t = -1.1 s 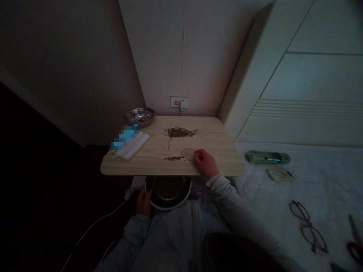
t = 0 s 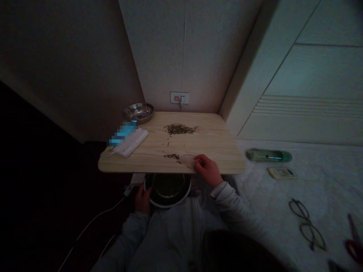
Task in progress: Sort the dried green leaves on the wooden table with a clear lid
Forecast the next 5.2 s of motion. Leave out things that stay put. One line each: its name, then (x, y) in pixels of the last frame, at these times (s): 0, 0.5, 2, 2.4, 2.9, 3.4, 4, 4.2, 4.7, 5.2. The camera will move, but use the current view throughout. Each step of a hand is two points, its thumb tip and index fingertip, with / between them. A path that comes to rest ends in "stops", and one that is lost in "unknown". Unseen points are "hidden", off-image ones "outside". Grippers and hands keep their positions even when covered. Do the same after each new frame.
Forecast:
clear plastic lid: (188, 160) (182, 163) (183, 147) (175, 152) (168, 161) (164, 168) (174, 135) (170, 135) (162, 144) (156, 156)
dark bowl with white rim: (168, 187) (168, 186) (168, 187) (167, 187) (165, 186) (164, 186) (166, 187) (165, 187) (163, 186) (160, 185)
small clump of dried green leaves: (172, 156) (172, 157) (172, 157) (172, 158) (166, 168) hidden hidden hidden hidden hidden
left hand: (150, 187)/(148, 180) (150, 187)/(148, 180) (150, 187)/(149, 180) (148, 188)/(148, 180) (147, 187)/(147, 180) (147, 188)/(148, 181) (147, 188)/(147, 181) (147, 189)/(147, 182) (144, 187)/(147, 184) (142, 185)/(143, 181)
right hand: (197, 163)/(195, 160) (191, 166)/(189, 163) (192, 148)/(190, 146) (183, 152)/(181, 150) (176, 161)/(174, 158) (174, 167)/(171, 165) (179, 134)/(177, 133) (176, 135)/(174, 133) (168, 141)/(166, 141) (164, 153)/(162, 151)

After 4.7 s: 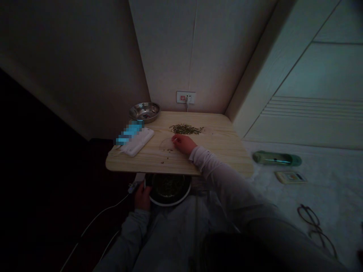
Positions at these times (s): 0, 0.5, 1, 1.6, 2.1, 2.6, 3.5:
clear plastic lid: (167, 144) (162, 156) (161, 166) (173, 127) (176, 124) (176, 130) (175, 142)
dark bowl with white rim: (168, 186) (166, 185) (165, 185) (168, 187) (176, 188) (178, 185) (179, 186)
large pile of dried green leaves: (185, 129) (185, 129) (185, 129) (185, 129) (185, 129) (180, 130) (180, 139)
left hand: (150, 187)/(152, 183) (148, 185)/(149, 181) (147, 185)/(149, 182) (149, 185)/(151, 182) (157, 183)/(158, 178) (160, 181)/(162, 177) (160, 181)/(162, 177)
right hand: (174, 142)/(172, 141) (170, 153)/(167, 151) (169, 164)/(165, 163) (181, 127)/(179, 125) (182, 121)/(180, 121) (184, 129)/(182, 128) (185, 144)/(180, 142)

